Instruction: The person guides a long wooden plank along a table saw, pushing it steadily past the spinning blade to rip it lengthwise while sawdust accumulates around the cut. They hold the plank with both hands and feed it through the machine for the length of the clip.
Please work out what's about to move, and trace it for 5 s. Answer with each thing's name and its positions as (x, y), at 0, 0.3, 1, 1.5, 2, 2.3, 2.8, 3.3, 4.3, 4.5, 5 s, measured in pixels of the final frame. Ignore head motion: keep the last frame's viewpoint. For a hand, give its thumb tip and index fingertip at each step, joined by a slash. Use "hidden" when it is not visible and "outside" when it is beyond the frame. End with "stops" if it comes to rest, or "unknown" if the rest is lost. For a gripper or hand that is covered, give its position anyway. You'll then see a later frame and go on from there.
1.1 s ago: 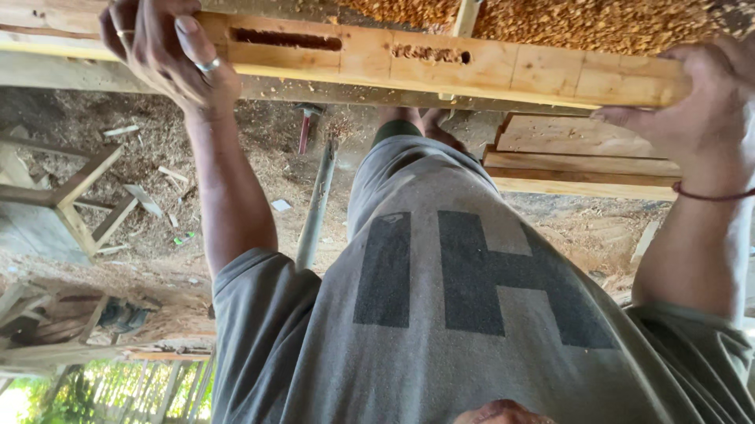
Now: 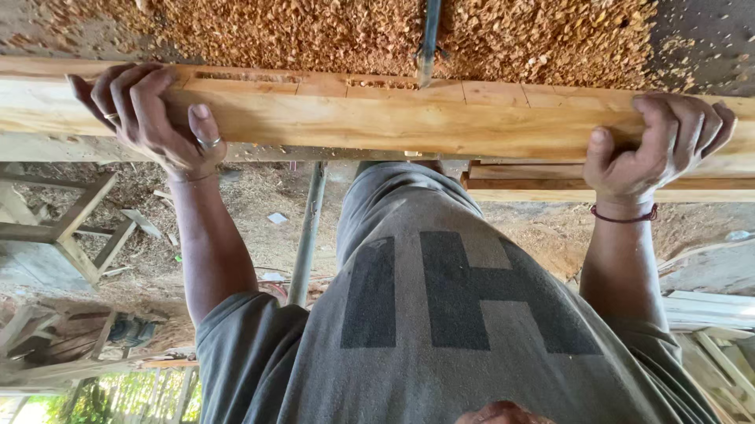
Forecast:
long wooden plank with mortise slots: (383, 112) (382, 111) (384, 90) (388, 94) (381, 120) (380, 116) (378, 115) (377, 108) (379, 122) stops
left hand: (193, 107)/(176, 80) (192, 106)/(173, 79) (179, 91)/(166, 60) (179, 88)/(160, 59) (191, 114)/(173, 84) (190, 114)/(168, 81) (187, 107)/(165, 79) (182, 104)/(163, 73) (186, 112)/(163, 83) (187, 113)/(162, 85) (180, 111)/(158, 81)
right hand: (602, 128)/(632, 108) (602, 126)/(634, 107) (624, 97)/(655, 75) (632, 104)/(664, 75) (597, 135)/(627, 114) (596, 131)/(624, 113) (598, 127)/(627, 107) (609, 115)/(634, 95) (590, 135)/(621, 113) (589, 134)/(620, 113) (592, 128)/(619, 108)

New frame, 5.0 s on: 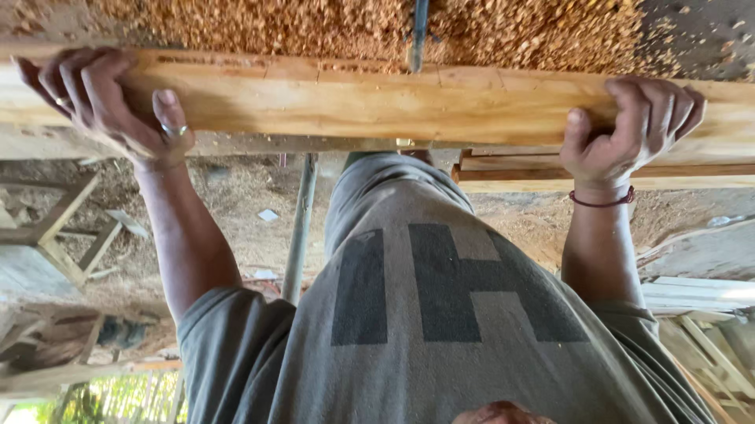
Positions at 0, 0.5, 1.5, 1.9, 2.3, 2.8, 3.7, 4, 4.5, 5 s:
long wooden plank with mortise slots: (361, 101) (357, 97) (357, 100) (355, 113) (350, 105) (347, 102) (344, 99) (344, 97) (343, 95) (341, 79)
left hand: (157, 96)/(133, 65) (155, 91)/(126, 61) (152, 88)/(127, 61) (158, 103)/(131, 77) (147, 95)/(120, 70) (145, 92)/(116, 68) (142, 91)/(114, 68) (143, 90)/(115, 65) (144, 87)/(112, 64) (129, 81)/(103, 52)
right hand: (579, 108)/(605, 87) (578, 103)/(605, 83) (578, 110)/(609, 83) (628, 124)/(648, 104) (635, 113)/(651, 100) (637, 106)/(655, 93) (640, 101)/(659, 88) (643, 99)/(660, 88) (645, 92)/(666, 80) (672, 65)/(695, 44)

